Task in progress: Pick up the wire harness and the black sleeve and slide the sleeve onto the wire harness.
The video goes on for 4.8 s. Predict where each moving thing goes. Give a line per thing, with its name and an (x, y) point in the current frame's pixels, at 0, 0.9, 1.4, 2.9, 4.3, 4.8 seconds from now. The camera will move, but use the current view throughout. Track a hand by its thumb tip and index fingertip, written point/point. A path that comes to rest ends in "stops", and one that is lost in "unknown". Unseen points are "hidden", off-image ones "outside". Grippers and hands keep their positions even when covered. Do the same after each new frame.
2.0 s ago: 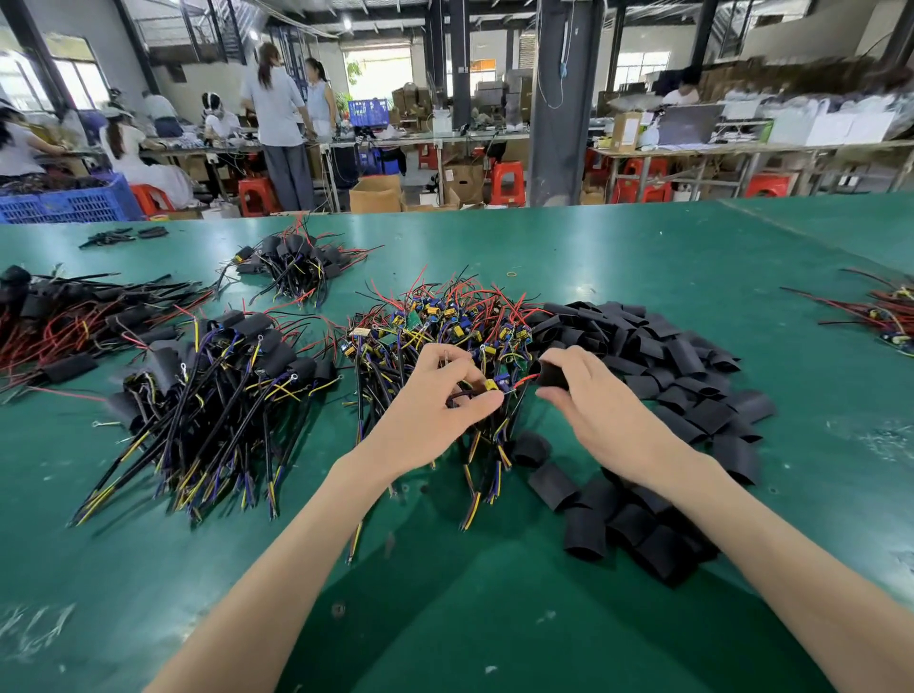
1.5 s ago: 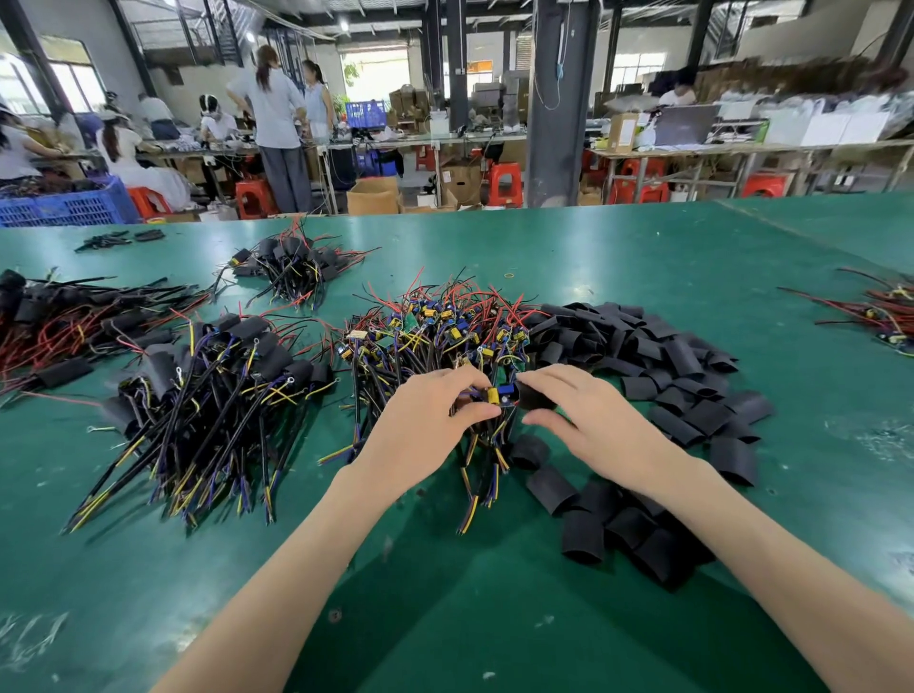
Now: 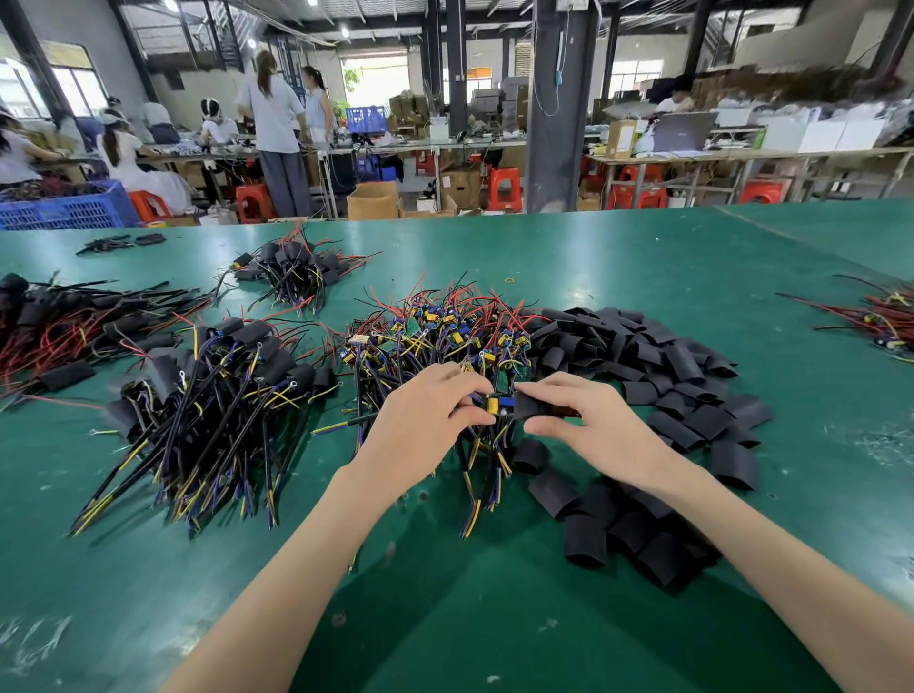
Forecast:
black sleeve: (533, 406) (519, 411) (507, 414) hidden hidden hidden
wire harness with small circuit board: hidden hidden hidden hidden (438, 381) (457, 365)
left hand: (491, 407)/(490, 389) (501, 416)/(504, 388) (489, 403)/(501, 380) (322, 364)/(322, 348) (386, 396)/(397, 400) (458, 371)/(457, 353)
right hand: (522, 419)/(511, 383) (513, 423)/(504, 385) (509, 427)/(500, 380) (611, 401)/(597, 382) (578, 382)/(585, 352) (583, 394)/(594, 354)

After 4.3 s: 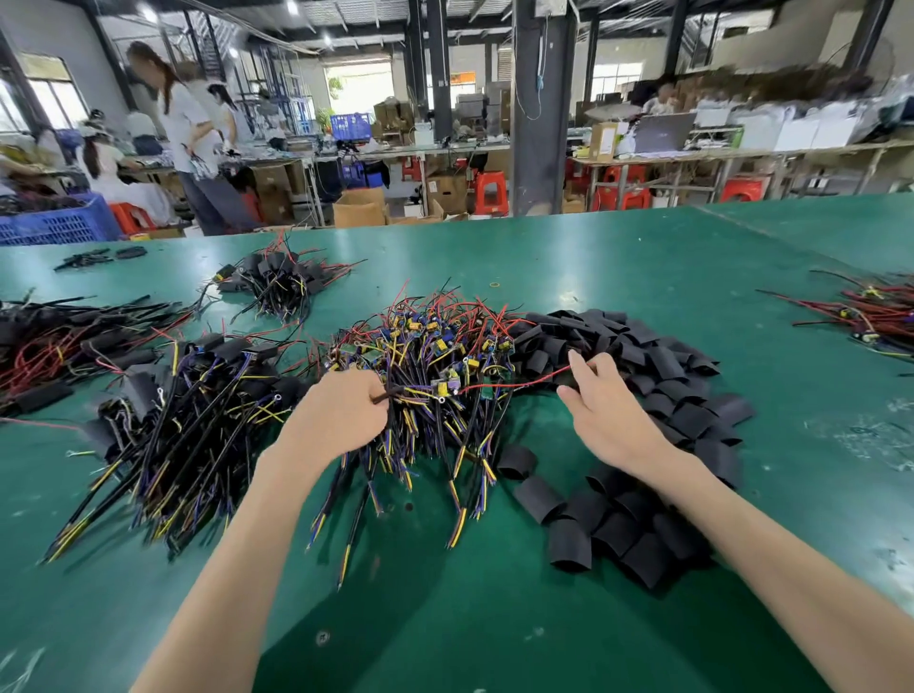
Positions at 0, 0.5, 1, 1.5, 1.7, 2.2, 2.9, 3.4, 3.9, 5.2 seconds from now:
wire harness with small circuit board: (421, 390) (440, 374) (430, 374) (437, 381) (439, 386) (441, 388) (463, 392) (473, 402) (471, 408) (472, 411)
black sleeve: hidden (581, 386) (579, 372) (578, 373) (577, 372) (580, 364) (540, 382) (514, 403) (510, 409) (504, 415)
left hand: (369, 407)/(381, 411) (441, 379)/(439, 361) (432, 381)/(434, 363) (441, 388)/(445, 371) (445, 393)/(452, 376) (438, 390)/(454, 378) (463, 398)/(471, 378) (488, 411)/(484, 381) (491, 417)/(486, 389) (480, 407)/(466, 384)
right hand: (561, 386)/(568, 356) (567, 398)/(578, 357) (561, 385)/(567, 356) (558, 387)/(566, 356) (559, 386)/(567, 355) (559, 379)/(564, 346) (530, 401)/(531, 367) (497, 422)/(496, 384) (498, 430)/(495, 391) (492, 431)/(486, 389)

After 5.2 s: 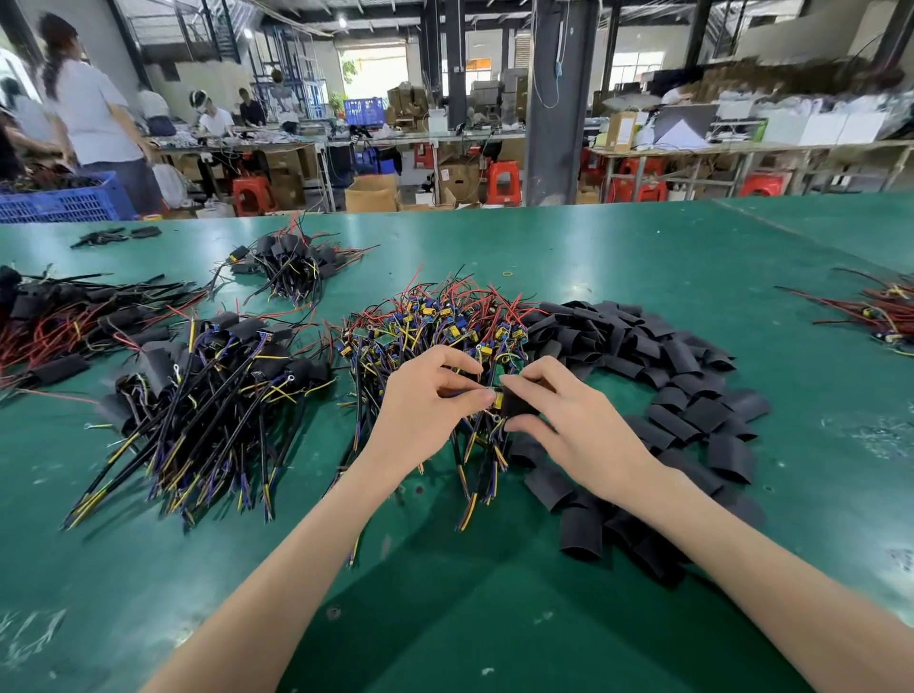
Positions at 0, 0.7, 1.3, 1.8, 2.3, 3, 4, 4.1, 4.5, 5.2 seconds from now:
wire harness with small circuit board: (486, 397) (479, 399) (411, 337) (452, 369) (481, 394) (480, 395) (274, 306) (247, 317) hidden hidden
black sleeve: (517, 402) (511, 406) (440, 329) (482, 369) (522, 398) (520, 399) (308, 278) (265, 288) hidden hidden
black sleeve: (524, 450) (524, 450) (524, 450) (524, 450) (524, 450) (524, 450) (524, 450) (524, 450) (529, 453) (530, 432)
left hand: (494, 393)/(480, 369) (494, 406)/(495, 382) (417, 337)/(430, 312) (465, 370)/(465, 347) (493, 395)/(479, 388) (491, 394)/(486, 384) (290, 287)/(286, 269) (253, 294)/(259, 278) (231, 366)/(225, 345) (430, 297)/(416, 287)
right hand: (505, 418)/(500, 375) (501, 423)/(496, 383) (574, 367)/(569, 329) (535, 370)/(527, 336) (505, 405)/(504, 395) (505, 405)/(498, 384) (548, 450)/(507, 450) (543, 450)/(506, 448) (528, 466)/(503, 440) (519, 442)/(511, 414)

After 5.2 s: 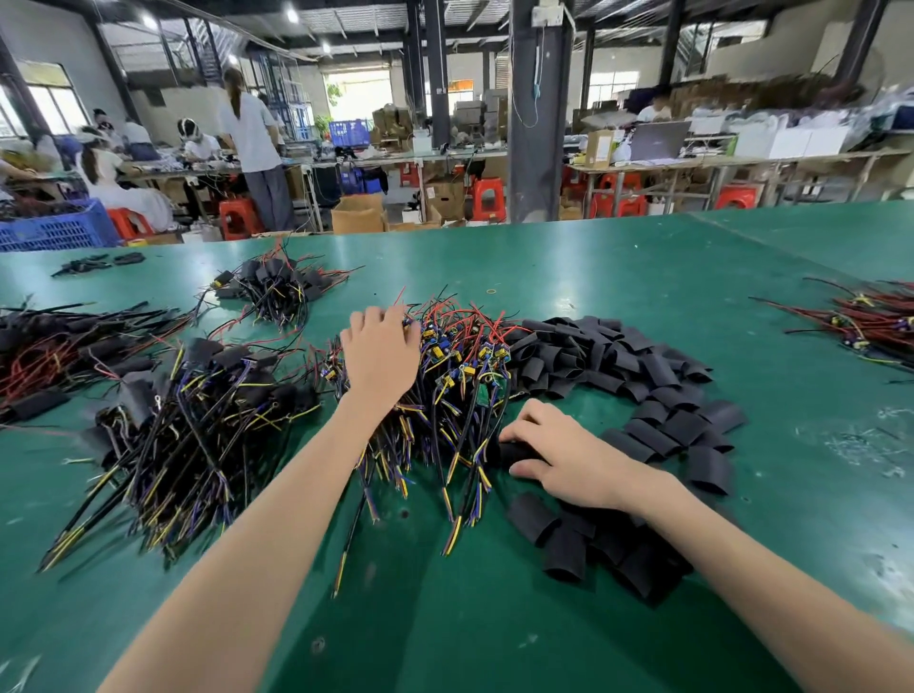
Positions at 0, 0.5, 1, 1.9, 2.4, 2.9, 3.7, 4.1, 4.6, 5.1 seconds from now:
wire harness with small circuit board: hidden (430, 296) (411, 245) (420, 374) (441, 384) (440, 392) (462, 424) (465, 422) (467, 416) (471, 416)
black sleeve: (513, 451) (514, 446) (524, 422) (553, 395) (557, 394) (558, 385) (494, 425) (504, 419) stops
left hand: (412, 320)/(398, 310) (438, 289)/(431, 284) (419, 225)/(412, 224) (411, 384)/(425, 371) (422, 396)/(441, 382) (426, 403)/(446, 392) (487, 436)/(488, 363) (488, 432)/(464, 346) (468, 430)/(433, 366) (472, 425)/(473, 409)
right hand: (503, 462)/(495, 433) (506, 451)/(497, 423) (511, 430)/(507, 403) (542, 408)/(548, 380) (545, 406)/(548, 379) (542, 395)/(547, 370) (496, 442)/(492, 408) (497, 431)/(496, 405) stops

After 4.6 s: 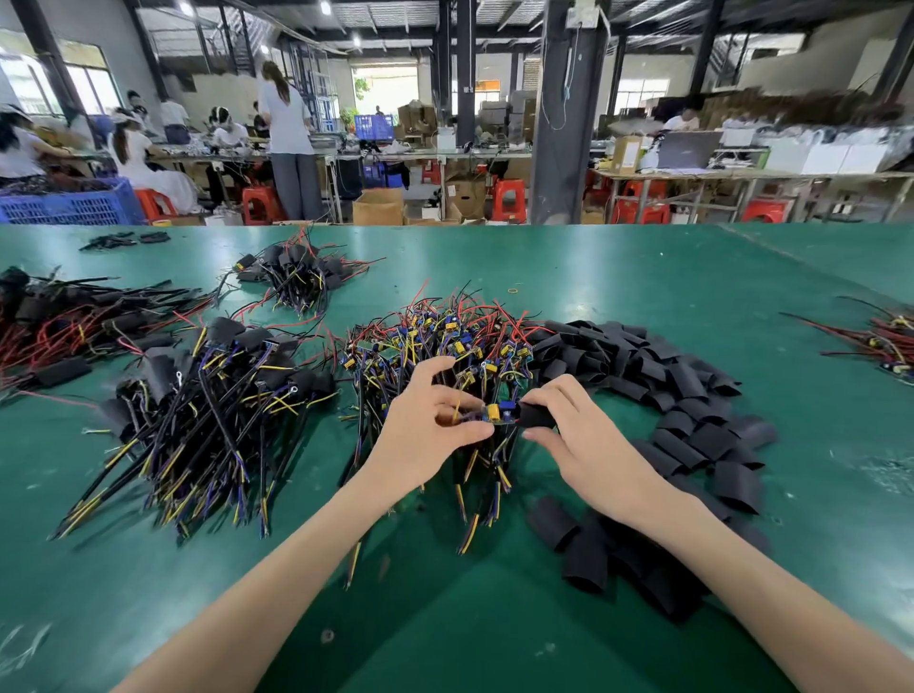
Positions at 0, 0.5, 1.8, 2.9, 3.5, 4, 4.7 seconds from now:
wire harness with small circuit board: (488, 413) (494, 413) (478, 431) (235, 367) hidden hidden hidden
black sleeve: (536, 414) (535, 415) (507, 437) (255, 352) hidden hidden hidden
wire harness with small circuit board: hidden hidden hidden hidden hidden (506, 360) (452, 374)
left hand: (489, 428)/(457, 360) (494, 422)/(496, 406) (496, 440)/(491, 430) (230, 371)/(243, 344) (409, 338)/(419, 329) (520, 363)/(500, 359) (459, 374)/(451, 363)
right hand: (526, 425)/(523, 399) (523, 430)/(517, 397) (502, 455)/(485, 408) (577, 408)/(579, 378) (566, 414)/(563, 379) (573, 413)/(573, 388) (586, 424)/(588, 407)

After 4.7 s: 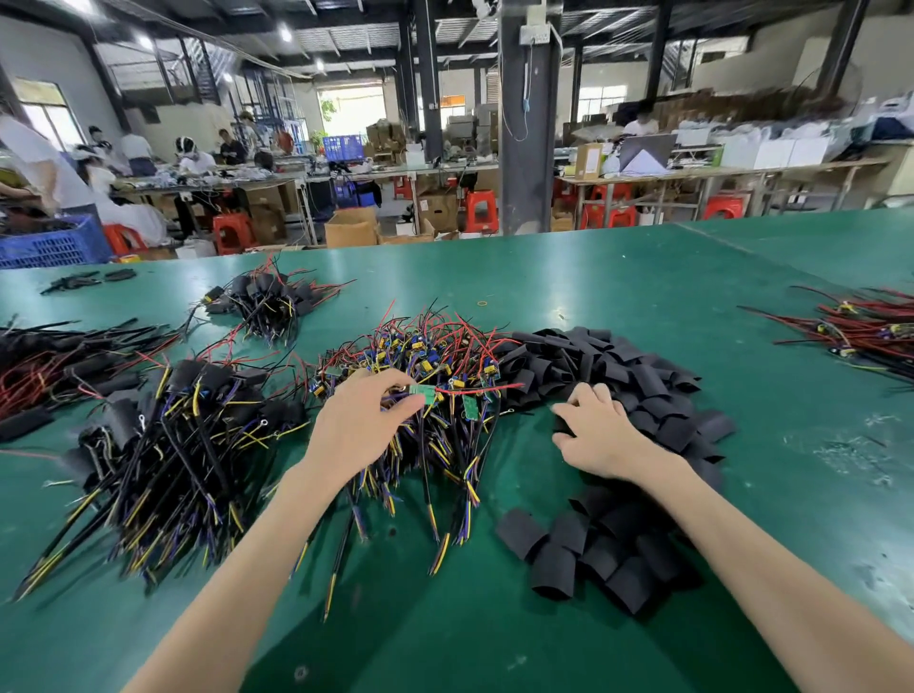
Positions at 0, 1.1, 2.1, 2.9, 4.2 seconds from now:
wire harness with small circuit board: (417, 394) (403, 400) (452, 428) (455, 434) (451, 444)
black sleeve: (564, 423) (540, 414) (489, 436) stops
left hand: (423, 394)/(416, 384) (398, 403)/(403, 393) (448, 434)/(451, 415) (453, 436)/(460, 423) (447, 442)/(455, 452)
right hand: (555, 432)/(557, 415) (524, 434)/(530, 406) (468, 457)/(471, 418) (475, 460)/(471, 418) (479, 466)/(483, 429)

